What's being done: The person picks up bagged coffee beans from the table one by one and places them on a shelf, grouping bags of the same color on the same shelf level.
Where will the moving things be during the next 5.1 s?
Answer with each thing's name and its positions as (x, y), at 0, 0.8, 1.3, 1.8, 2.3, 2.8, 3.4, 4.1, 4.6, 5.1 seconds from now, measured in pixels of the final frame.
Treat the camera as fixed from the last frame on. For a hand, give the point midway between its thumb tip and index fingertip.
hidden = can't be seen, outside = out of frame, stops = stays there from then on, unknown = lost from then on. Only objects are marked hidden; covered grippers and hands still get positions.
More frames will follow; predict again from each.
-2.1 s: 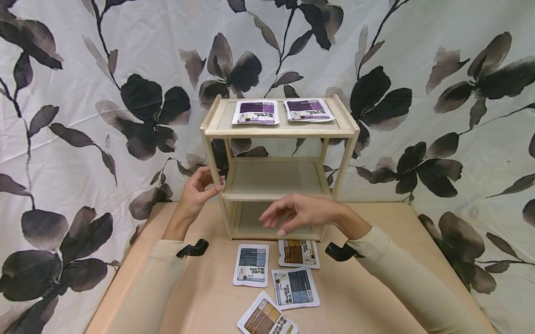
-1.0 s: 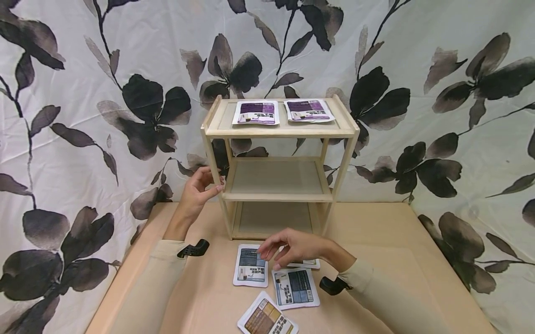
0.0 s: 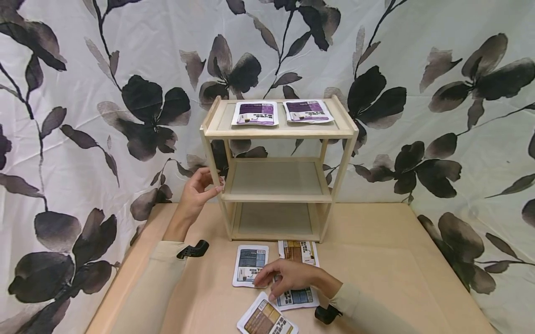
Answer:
brown and yellow coffee bag: (267, 321) (267, 321) (264, 313) (261, 303) (259, 304) (259, 308) (267, 271) (274, 241) (278, 221) (280, 200)
right hand: (268, 293) (266, 306) (265, 296) (267, 287) (264, 295) (264, 295) (275, 260) (287, 229) (293, 210) (296, 190)

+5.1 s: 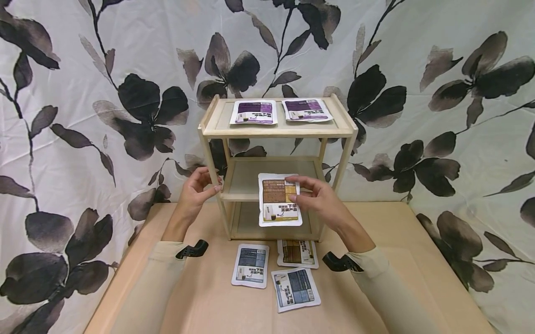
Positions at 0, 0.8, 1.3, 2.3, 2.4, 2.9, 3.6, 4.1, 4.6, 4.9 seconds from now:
brown and yellow coffee bag: (279, 199) (285, 175) (290, 172) (293, 174) stops
right hand: (295, 190) (300, 162) (305, 158) (307, 160) (306, 163) (303, 180) (294, 211) (295, 228) (297, 239) (297, 246)

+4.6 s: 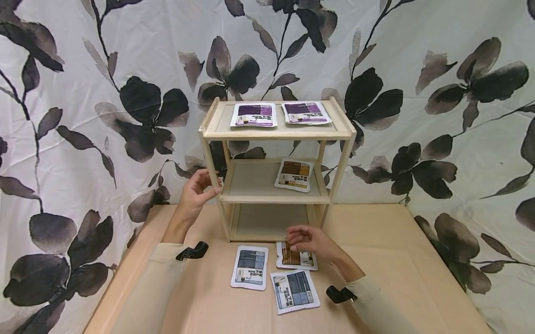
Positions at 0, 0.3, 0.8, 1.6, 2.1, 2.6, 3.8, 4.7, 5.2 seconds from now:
brown and yellow coffee bag: (297, 256) (297, 256) (296, 257) (295, 271) (299, 272) (302, 276) (300, 276) (304, 283) (305, 275)
right hand: (296, 240) (296, 247) (297, 250) (296, 262) (298, 262) (302, 265) (302, 267) (301, 275) (304, 268)

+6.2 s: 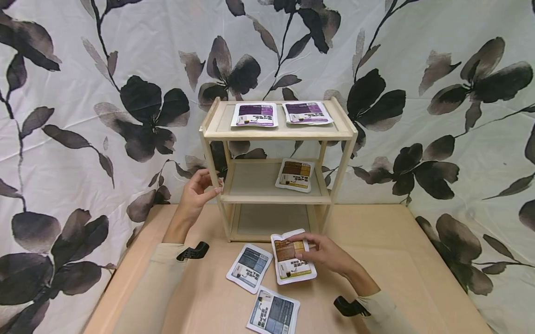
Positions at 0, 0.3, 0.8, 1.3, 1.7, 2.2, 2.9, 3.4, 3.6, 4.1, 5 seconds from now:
brown and yellow coffee bag: (293, 257) (290, 251) (286, 241) (278, 230) (275, 219) (272, 202) (264, 182) (260, 176) (258, 176) stops
right hand: (299, 249) (297, 242) (296, 230) (291, 222) (289, 211) (287, 195) (278, 175) (273, 169) (272, 169) (269, 170) (277, 174)

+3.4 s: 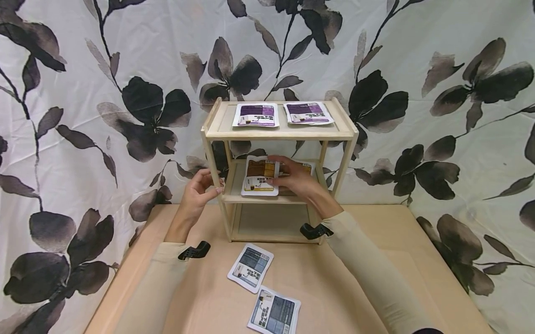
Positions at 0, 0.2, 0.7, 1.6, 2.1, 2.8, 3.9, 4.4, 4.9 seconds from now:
right hand: (274, 169) (273, 169) (270, 169) (278, 174) (278, 187) (276, 210) (272, 252) (273, 270) (274, 285)

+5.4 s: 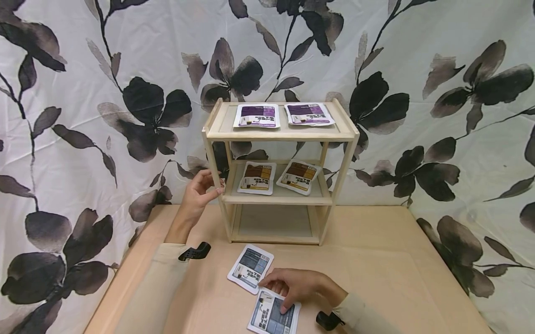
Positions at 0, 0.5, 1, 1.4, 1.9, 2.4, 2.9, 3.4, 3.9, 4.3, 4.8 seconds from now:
blue and gray coffee bag: (274, 314) (275, 318) (277, 309) (277, 306) (276, 304) (267, 307) (269, 293) (269, 287) (269, 287) (272, 283) (272, 277)
right hand: (277, 300) (277, 297) (281, 283) (286, 292) (291, 294) (287, 285) (280, 275) (282, 272) (277, 280) (279, 275) (280, 273)

